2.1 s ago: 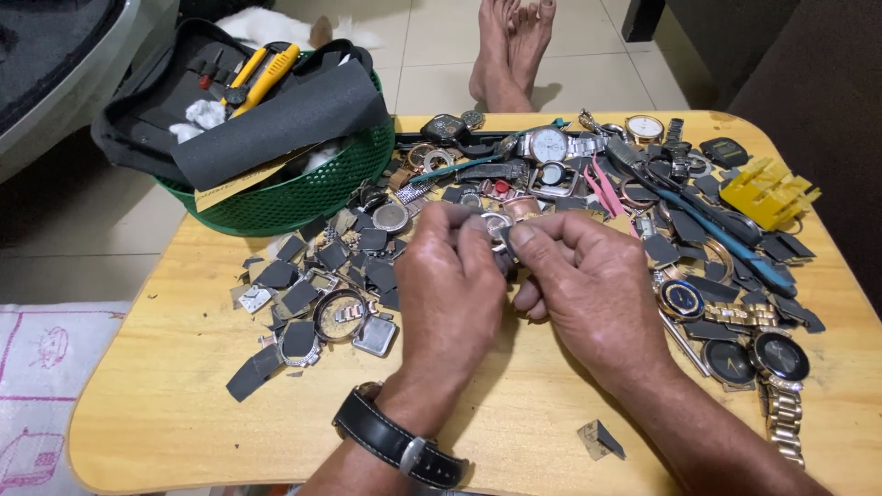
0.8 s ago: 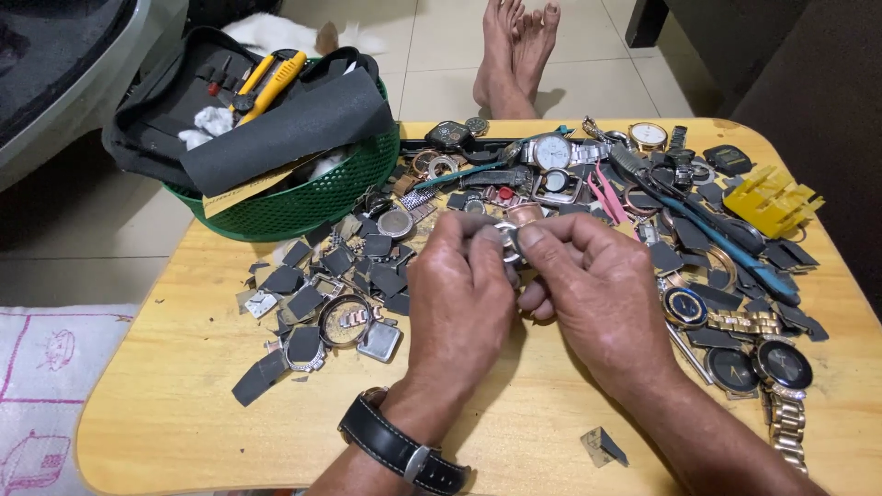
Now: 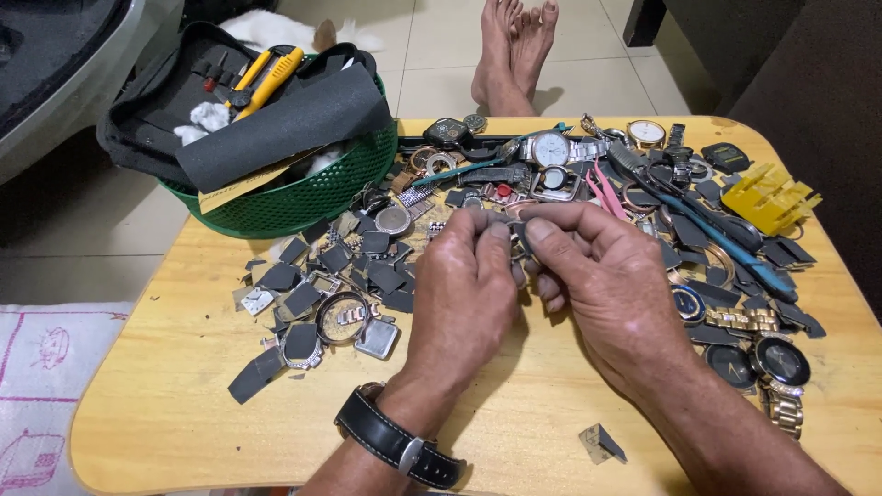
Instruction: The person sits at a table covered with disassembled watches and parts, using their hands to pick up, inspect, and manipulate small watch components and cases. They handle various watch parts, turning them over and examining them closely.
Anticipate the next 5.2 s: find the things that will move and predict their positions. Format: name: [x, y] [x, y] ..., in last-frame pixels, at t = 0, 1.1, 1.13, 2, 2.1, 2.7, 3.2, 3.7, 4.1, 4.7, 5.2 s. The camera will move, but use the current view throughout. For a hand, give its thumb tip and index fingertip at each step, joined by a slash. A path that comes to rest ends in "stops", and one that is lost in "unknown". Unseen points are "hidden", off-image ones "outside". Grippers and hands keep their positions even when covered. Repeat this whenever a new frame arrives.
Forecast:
small silver watch case: [514, 244] [529, 252] [529, 253] [531, 238] [529, 241] [525, 242] [527, 243] [530, 242] [517, 236] stops
small piece of dark sandpaper: [524, 237] [530, 238] [531, 239] [534, 226] [534, 230] [538, 241] [531, 236] [537, 223] [532, 230] stops
left hand: [505, 236]/[516, 229] [523, 243]/[528, 242] [522, 242]/[527, 242] [515, 228]/[528, 216] [512, 230]/[520, 231] [509, 231]/[517, 229] [513, 234]/[519, 233] [521, 233]/[529, 229] [506, 227]/[509, 222] [510, 230]/[518, 233] [505, 221]/[513, 224]
right hand: [537, 239]/[528, 217] [545, 234]/[531, 216] [546, 233]/[532, 217] [548, 221]/[538, 205] [544, 227]/[533, 210] [551, 236]/[533, 208] [543, 228]/[533, 211] [550, 218]/[533, 205] [545, 228]/[529, 205] stops

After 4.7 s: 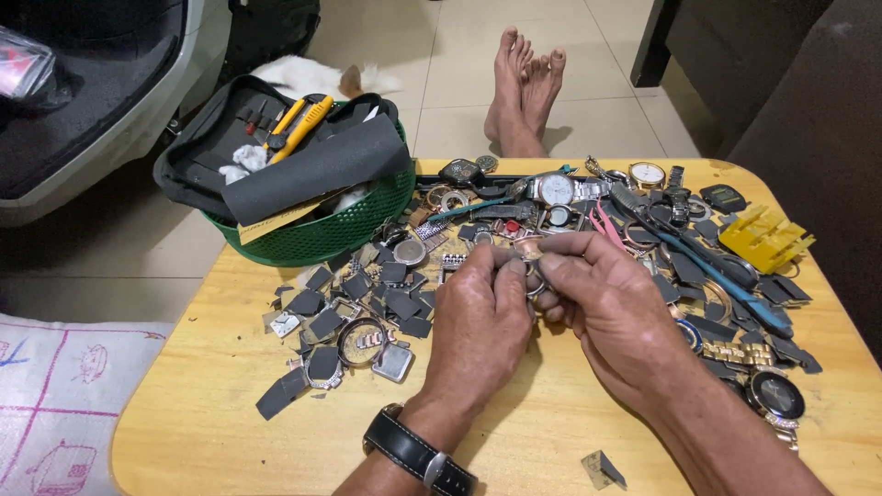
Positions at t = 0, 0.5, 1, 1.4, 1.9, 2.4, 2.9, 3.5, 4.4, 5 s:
small silver watch case: [531, 278] [525, 279] [528, 280] [527, 278] [530, 283] [524, 275] [534, 275] [510, 259] [524, 264] [526, 273]
left hand: [520, 271]/[528, 274] [516, 263]/[523, 265] [518, 264]/[528, 270] [519, 266]/[525, 267] [523, 282]/[529, 288] [514, 271]/[514, 276] [528, 275]/[532, 277] [503, 259]/[506, 245] [533, 286]/[539, 291] [533, 281]/[541, 297]
right hand: [550, 269]/[539, 249] [549, 270]/[532, 246] [552, 261]/[540, 243] [547, 267]/[535, 243] [554, 263]/[541, 244] [549, 264]/[541, 243] [560, 250]/[548, 237] [554, 261]/[543, 240] [559, 256]/[548, 242] [545, 267]/[540, 256]

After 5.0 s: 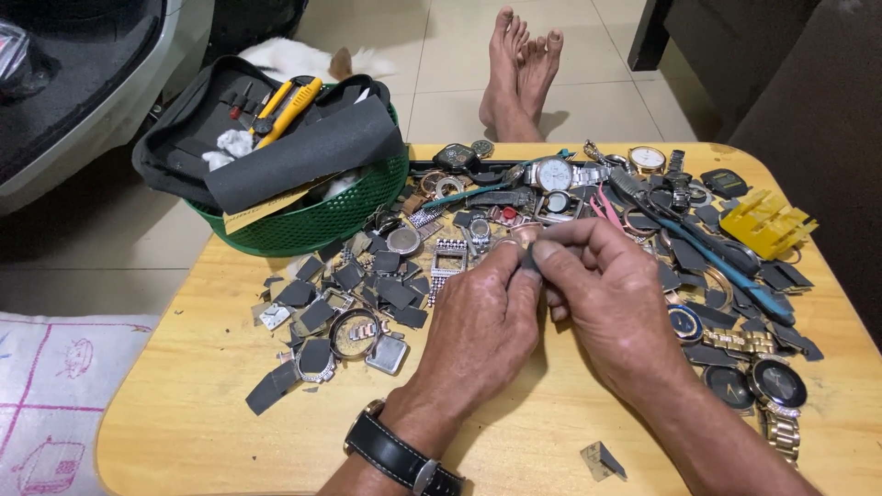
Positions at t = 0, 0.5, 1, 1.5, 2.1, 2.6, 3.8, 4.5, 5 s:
left hand: [530, 271]/[538, 287] [527, 273]/[544, 266] [476, 242]/[481, 267] [512, 264]/[518, 276] [490, 251]/[510, 268] [500, 254]/[511, 248] [498, 242]/[517, 254] [493, 244]/[505, 245] [494, 244]/[504, 239]
right hand: [543, 256]/[537, 244] [546, 257]/[542, 243] [554, 253]/[555, 236] [537, 258]/[530, 235] [533, 265]/[526, 246] [534, 263]/[530, 247] stops

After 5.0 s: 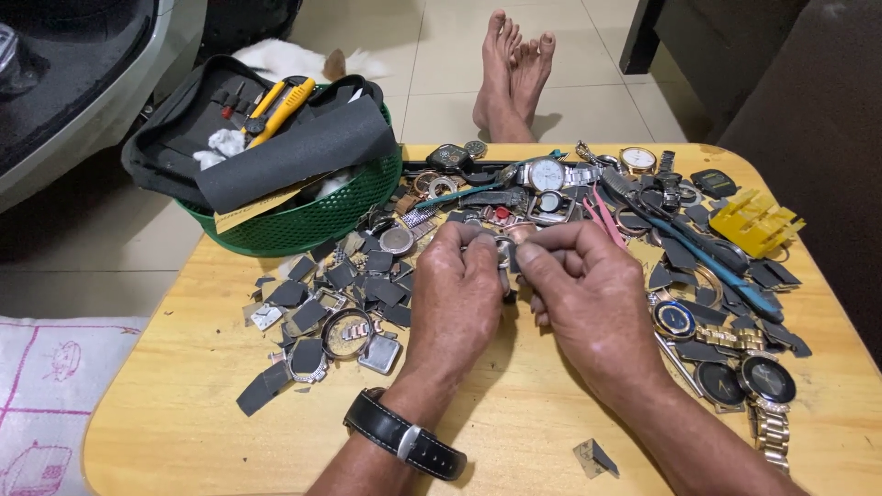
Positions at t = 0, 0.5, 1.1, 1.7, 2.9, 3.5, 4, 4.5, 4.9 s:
right hand: [525, 261]/[526, 249] [529, 259]/[529, 244] [529, 255]/[529, 244] [528, 250]/[528, 238] [523, 253]/[521, 244] [523, 251]/[521, 243] [528, 256]/[529, 230] [533, 248]/[528, 238] [533, 256]/[524, 230]

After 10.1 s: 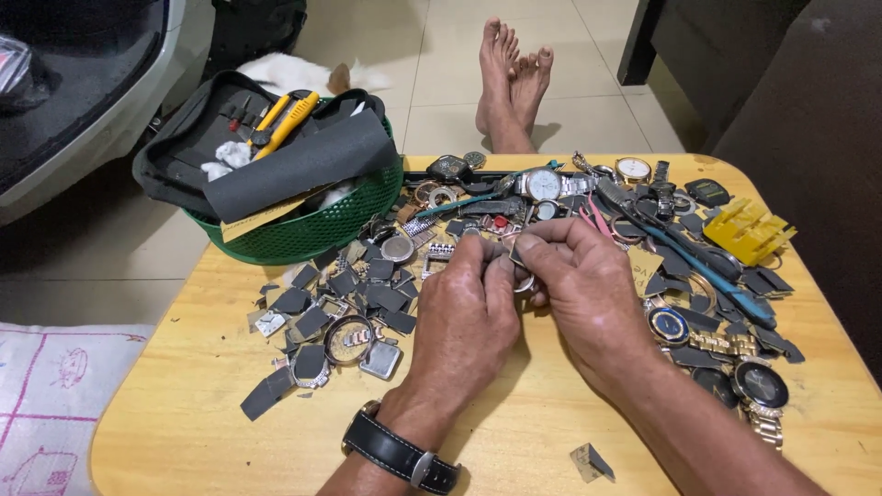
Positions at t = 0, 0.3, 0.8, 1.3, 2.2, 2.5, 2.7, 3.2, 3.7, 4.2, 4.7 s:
left hand: [508, 266]/[510, 274] [508, 268]/[510, 269] [515, 266]/[515, 270] [507, 258]/[509, 259] [523, 284]/[527, 277] [519, 278]/[527, 281] [515, 275]/[524, 289] [518, 277]/[527, 286] [508, 277]/[526, 283] [510, 266]/[517, 286] [514, 271]/[521, 288]

